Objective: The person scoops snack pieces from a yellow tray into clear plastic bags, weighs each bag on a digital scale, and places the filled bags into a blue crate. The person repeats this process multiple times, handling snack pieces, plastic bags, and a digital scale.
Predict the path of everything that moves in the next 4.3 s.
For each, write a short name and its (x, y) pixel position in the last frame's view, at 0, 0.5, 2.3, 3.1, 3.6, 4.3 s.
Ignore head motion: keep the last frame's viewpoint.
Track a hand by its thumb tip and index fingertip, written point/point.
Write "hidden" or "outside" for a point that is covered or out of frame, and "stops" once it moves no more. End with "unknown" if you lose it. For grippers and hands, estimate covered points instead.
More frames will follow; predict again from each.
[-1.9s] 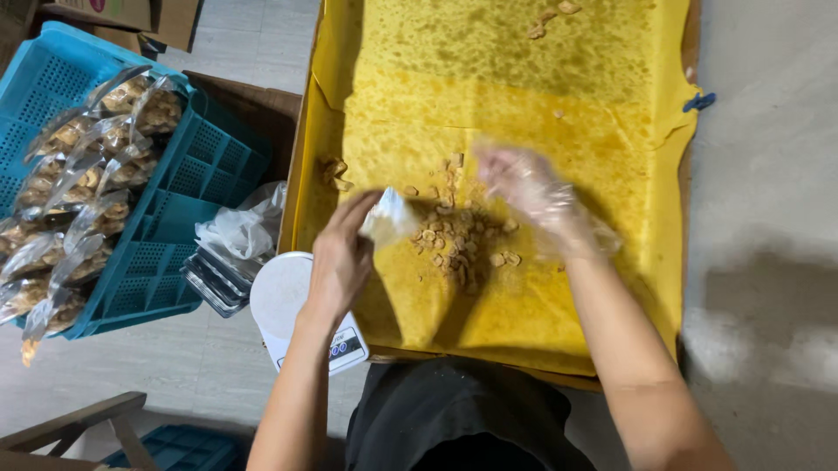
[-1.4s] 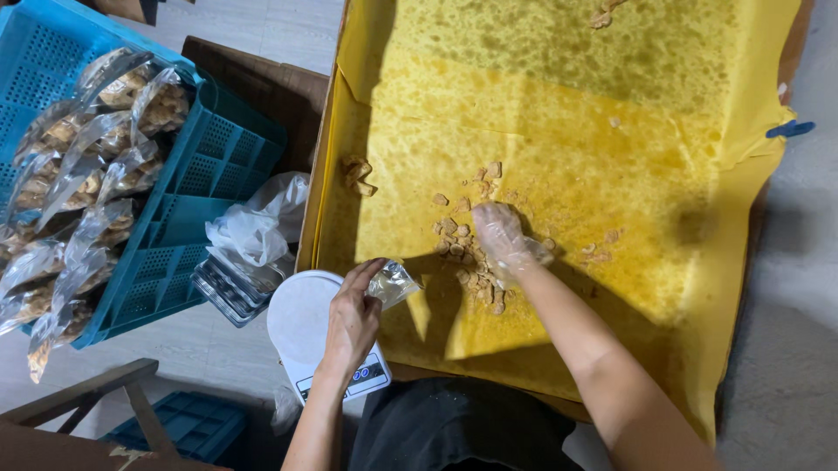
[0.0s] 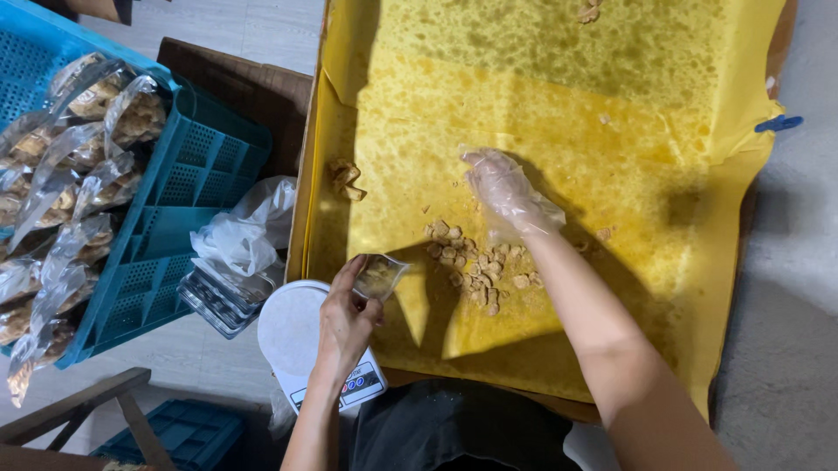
clear plastic snack bag: (377, 277) (382, 268) (368, 250) (363, 251) (385, 255) (395, 257)
left hand: (374, 301)/(361, 254) (381, 293)/(363, 245) (370, 271)/(352, 226) (360, 278)/(345, 231) (380, 284)/(365, 236) (389, 278)/(382, 232)
right hand: (474, 167)/(469, 150) (424, 229)/(419, 219) (480, 196)/(488, 188) (443, 217)/(438, 204) (503, 223)/(501, 188) (480, 216)/(464, 190)

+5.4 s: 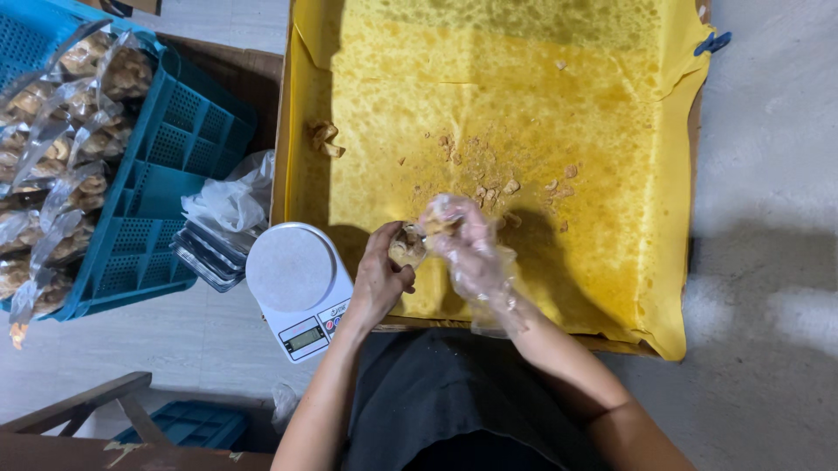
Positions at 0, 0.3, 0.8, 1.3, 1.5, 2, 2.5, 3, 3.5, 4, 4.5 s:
clear plastic snack bag: (407, 247) (407, 251) (394, 282) (388, 273) (385, 275) (381, 285) (383, 289) (376, 287) (373, 289) (376, 289) (394, 267)
left hand: (406, 273)/(396, 225) (399, 270)/(398, 231) (382, 308)/(381, 262) (374, 301)/(373, 255) (377, 297)/(374, 255) (383, 294)/(377, 248) (365, 314)/(370, 265) (361, 319)/(358, 268) (359, 320)/(353, 273) (363, 319)/(362, 269) (387, 294)/(383, 244)
right hand: (437, 240)/(441, 216) (444, 223)/(443, 192) (440, 222)/(439, 212) (464, 208)/(468, 202) (508, 208)/(494, 184) (402, 292)/(377, 270) (491, 192)/(486, 190) (535, 174)/(528, 189) (539, 169)/(544, 150) (463, 225)/(433, 204) (438, 253)/(417, 236)

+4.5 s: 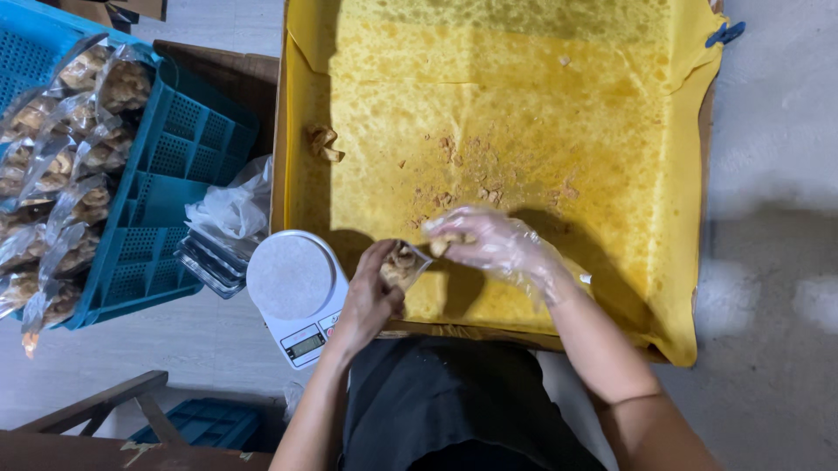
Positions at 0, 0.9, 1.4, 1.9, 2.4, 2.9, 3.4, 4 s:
clear plastic snack bag: (403, 266) (416, 289) (416, 289) (406, 284) (409, 293) (388, 312) outside outside
left hand: (395, 293)/(392, 242) (395, 313)/(405, 270) (395, 314)/(401, 269) (396, 312)/(394, 260) (414, 295)/(414, 256) (367, 339)/(368, 294) outside outside
right hand: (447, 252)/(426, 235) (454, 220)/(457, 221) (489, 194)/(492, 180) (516, 227)/(512, 218) (425, 298)/(394, 269) (476, 155)/(466, 157) (405, 200)/(403, 203) outside

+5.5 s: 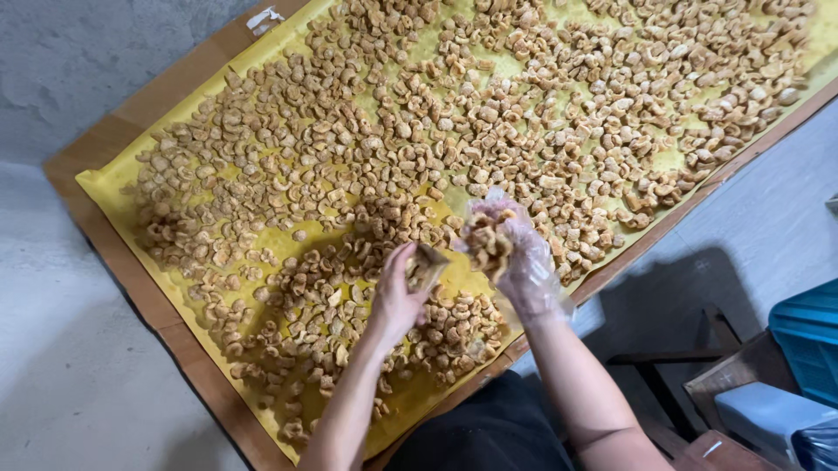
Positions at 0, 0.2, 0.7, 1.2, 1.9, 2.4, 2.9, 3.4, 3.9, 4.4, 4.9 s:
clear plastic snack bag: (423, 270) (454, 255) (449, 274) (429, 282) (449, 254) (449, 266) (451, 273) (428, 266) (423, 281) (460, 280) (616, 349)
handful of snack pieces: (488, 243) (472, 248) hidden hidden hidden hidden hidden hidden hidden hidden hidden
left hand: (425, 289)/(411, 246) (459, 284)/(439, 233) (434, 290)/(435, 248) (419, 304)/(420, 256) (445, 272)/(444, 234) (430, 282)/(437, 242) (429, 290)/(437, 250) (413, 282)/(418, 245) (407, 301)/(414, 257) (438, 290)/(457, 255) (592, 339)/(628, 324)
right hand: (501, 225)/(490, 213) (492, 236)/(488, 209) (520, 257)/(512, 230) (495, 309)/(493, 299) (509, 268)/(503, 234) (527, 282)/(514, 269) (497, 292)/(497, 288) (496, 255)/(483, 248) (475, 284)/(471, 267) (567, 331)/(584, 294) outside

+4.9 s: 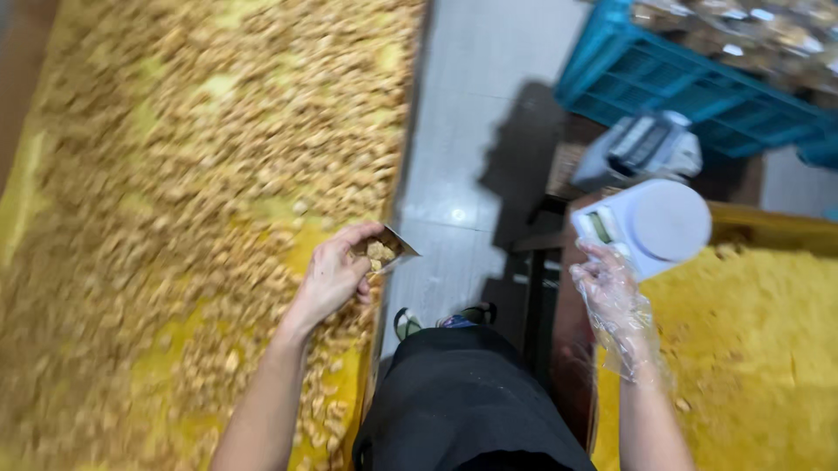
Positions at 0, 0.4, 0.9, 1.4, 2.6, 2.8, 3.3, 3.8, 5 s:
clear plastic snack bag: (386, 253) (679, 184) (817, 215) (818, 216) (696, 202) (684, 198) (601, 193) (603, 181) (661, 187)
left hand: (362, 261)/(380, 230) (658, 170)/(691, 148) (831, 185)/outside (784, 248)/outside (788, 181)/(809, 181) (742, 203)/(743, 188) (757, 163)/(764, 160) (397, 213)/(381, 159) (760, 138)/(757, 147)
right hand: (577, 272)/(581, 247) (682, 334)/(697, 320) (692, 345)/(702, 333) (680, 340)/(689, 328) (669, 255)/(659, 245) (664, 248)/(647, 228) (636, 240)/(623, 220) (634, 236)/(622, 219) (637, 236)/(620, 227)

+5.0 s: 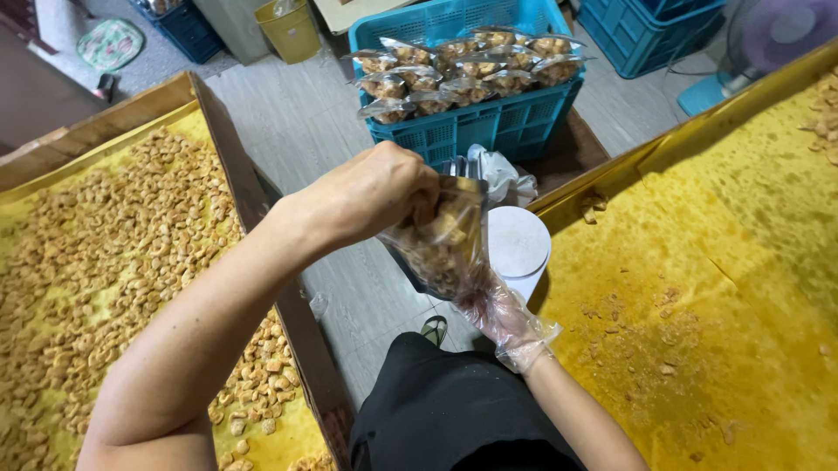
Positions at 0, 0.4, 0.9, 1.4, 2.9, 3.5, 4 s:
clear plastic snack bag: (443, 238) (441, 244) (440, 239) (440, 253) (481, 311) (487, 270) outside
left hand: (418, 200)/(429, 203) (409, 213)/(416, 208) (275, 315)/(251, 271) (433, 226)/(422, 214) (447, 246)/(433, 242) (460, 215)/(484, 213) outside
right hand: (485, 269)/(470, 268) (484, 271)/(466, 263) (482, 273)/(467, 264) (503, 302)/(480, 286) (515, 247)/(505, 241) (599, 243)/(566, 229) (671, 270)/(650, 262)

